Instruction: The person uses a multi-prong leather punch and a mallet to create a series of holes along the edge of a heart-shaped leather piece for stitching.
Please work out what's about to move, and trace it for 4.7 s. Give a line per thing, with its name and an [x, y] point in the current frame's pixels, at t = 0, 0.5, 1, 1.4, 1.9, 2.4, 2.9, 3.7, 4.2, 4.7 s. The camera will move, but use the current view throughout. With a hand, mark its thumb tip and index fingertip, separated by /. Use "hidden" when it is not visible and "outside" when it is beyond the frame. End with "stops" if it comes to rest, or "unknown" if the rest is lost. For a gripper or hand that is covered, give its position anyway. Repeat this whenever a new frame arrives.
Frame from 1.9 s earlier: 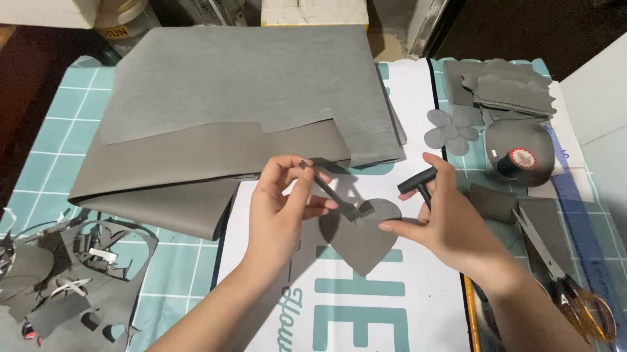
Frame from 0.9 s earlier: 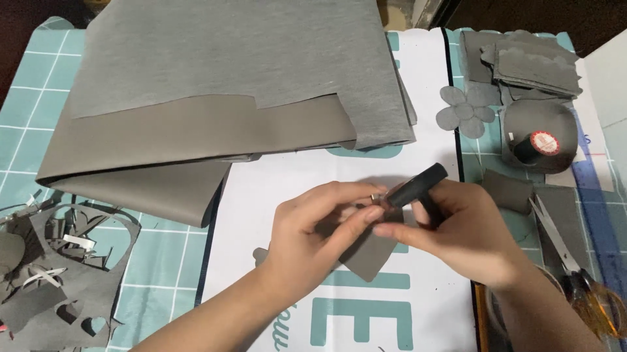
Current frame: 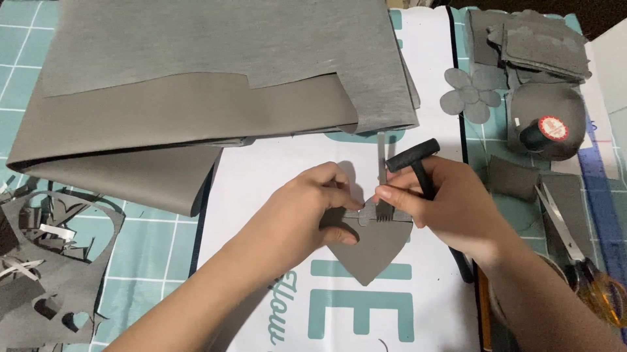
black mallet: [424, 179] [425, 179] [428, 178] [426, 178] [426, 178] [428, 178] [430, 179] [429, 187] [485, 173] [448, 178]
metal multi-prong leather punch: [382, 176] [384, 176] [389, 175] [386, 176] [387, 176] [387, 175] [388, 177] [390, 181] [397, 190] [416, 211]
left hand: [349, 243]/[361, 208] [349, 241]/[360, 210] [349, 242]/[360, 209] [349, 241]/[360, 208] [349, 241]/[359, 208] [350, 239]/[360, 207] [350, 239]/[361, 205] [394, 193]/[391, 166] [396, 208]/[396, 189] [401, 231]/[413, 218]
right hand: [382, 190]/[381, 197] [380, 188]/[383, 200] [384, 188]/[378, 196] [382, 188]/[383, 201] [383, 186]/[381, 199] [379, 193]/[384, 200] [378, 194]/[392, 209] [389, 210]/[392, 203] [434, 178]/[436, 170] [437, 192]/[437, 185]

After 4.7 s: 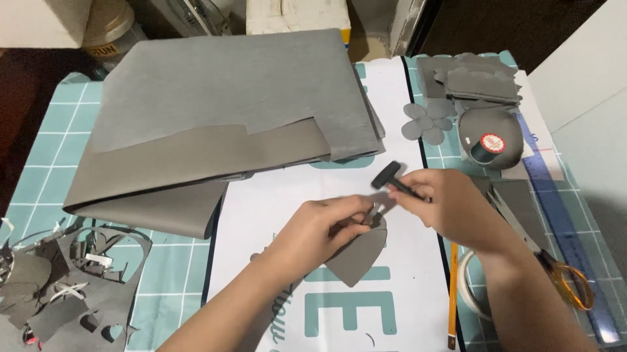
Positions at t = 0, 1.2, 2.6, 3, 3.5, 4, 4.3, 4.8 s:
black mallet: [404, 189] [418, 213] [484, 193] [457, 177] [434, 182] [382, 223] [408, 207] [405, 208]
metal multi-prong leather punch: [374, 214] [360, 200] [360, 197] [360, 200] [360, 200] [362, 189] [361, 199] [358, 202]
left hand: [365, 231]/[372, 220] [355, 214]/[365, 198] [356, 213]/[364, 197] [356, 214]/[361, 201] [357, 213]/[362, 204] [353, 210]/[363, 203] [357, 213]/[362, 203] [359, 215]/[361, 204]
right hand: [395, 201]/[398, 196] [442, 255]/[433, 205] [516, 235]/[514, 204] [488, 233]/[481, 230] [488, 232]/[475, 225] [432, 258]/[409, 228] [451, 249]/[439, 210] [440, 247]/[425, 218]

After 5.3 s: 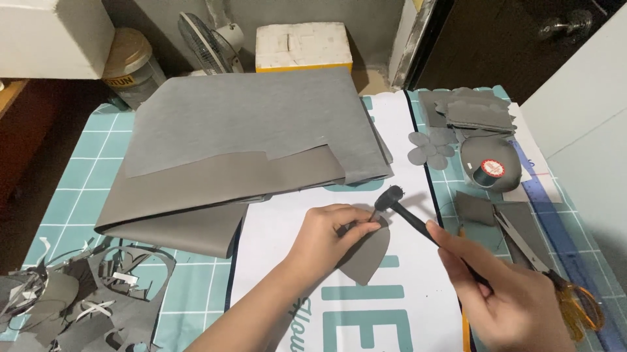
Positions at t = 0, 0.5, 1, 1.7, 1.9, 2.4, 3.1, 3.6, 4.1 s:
black mallet: [415, 224] [536, 242] [395, 239] [420, 227] [413, 226] [424, 220] [452, 219] [407, 232] [421, 223]
right hand: [456, 264]/[441, 230] [509, 251]/[535, 285] [442, 271]/[429, 239] [449, 265]/[437, 230] [449, 264]/[430, 234] [464, 258]/[456, 238] [472, 267]/[465, 253] [446, 265]/[437, 260] [474, 262]/[463, 265]

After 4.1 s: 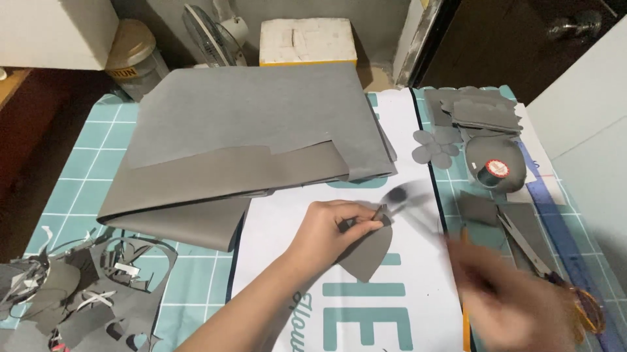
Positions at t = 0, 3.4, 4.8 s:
black mallet: [424, 223] [558, 254] [424, 224]
right hand: [477, 263]/[466, 266] [508, 235]/[500, 279] [467, 266]/[460, 245]

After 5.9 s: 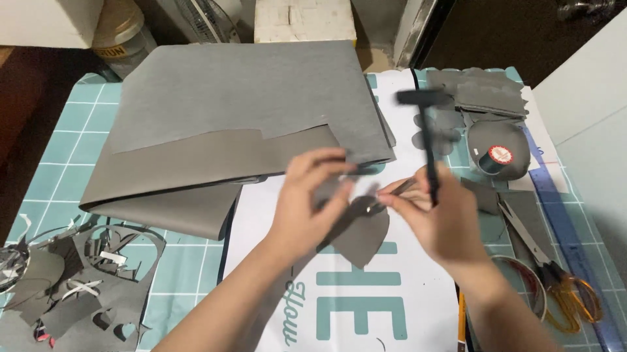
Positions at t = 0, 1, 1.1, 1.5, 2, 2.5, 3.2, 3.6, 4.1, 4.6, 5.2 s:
black mallet: [428, 142] [513, 160] [505, 159] [483, 162] [515, 134] [525, 131] [425, 117] [399, 127] stops
metal multi-prong leather punch: [392, 195] [421, 187] [418, 188] [417, 196] [431, 178] [445, 168] [404, 177] [382, 177] stops
large gray leather heart: [359, 229] [365, 186] [363, 187] [357, 191] [362, 191] [364, 209] [351, 223] stops
left hand: [351, 187]/[354, 172] [367, 195]/[367, 204] [366, 195]/[366, 206] [361, 196]/[359, 212] [360, 196]/[361, 213] [367, 234]/[343, 181] [384, 276]/[368, 235] [384, 260]/[370, 236] [381, 254]/[371, 239] [383, 251]/[371, 236] [382, 251]/[370, 232]
right hand: [392, 199]/[423, 193] [396, 183]/[437, 202] [395, 185]/[430, 197] [389, 192]/[426, 198] [412, 175]/[451, 182] [438, 163]/[463, 175] [394, 190]/[417, 173] [375, 182]/[399, 175] stops

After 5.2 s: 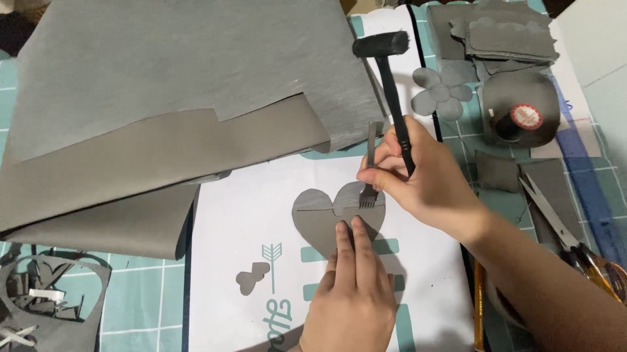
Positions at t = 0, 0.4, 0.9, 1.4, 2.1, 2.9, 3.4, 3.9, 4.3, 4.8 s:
black mallet: [392, 95] [386, 115] [370, 139] [377, 140] [392, 141] [458, 196] [449, 196] [500, 185] [444, 206] [478, 179]
metal multi-prong leather punch: [370, 164] [370, 168] [373, 182] [371, 179] [387, 189] [384, 197] [381, 204] [382, 209] [380, 208] [384, 203]
left hand: [380, 265]/[362, 239] [383, 268]/[364, 242] [372, 276]/[368, 247] [368, 279]/[368, 245] [391, 193]/[386, 182] [391, 210]/[388, 197] [393, 217]/[386, 203] stops
right hand: [362, 175]/[399, 160] [360, 180]/[398, 172] [360, 197]/[398, 187] [360, 192]/[389, 182] [377, 206]/[415, 195] [513, 256]/[488, 197] [521, 255]/[498, 211] [543, 266]/[531, 221] [505, 266]/[492, 223] [544, 262]/[531, 222]

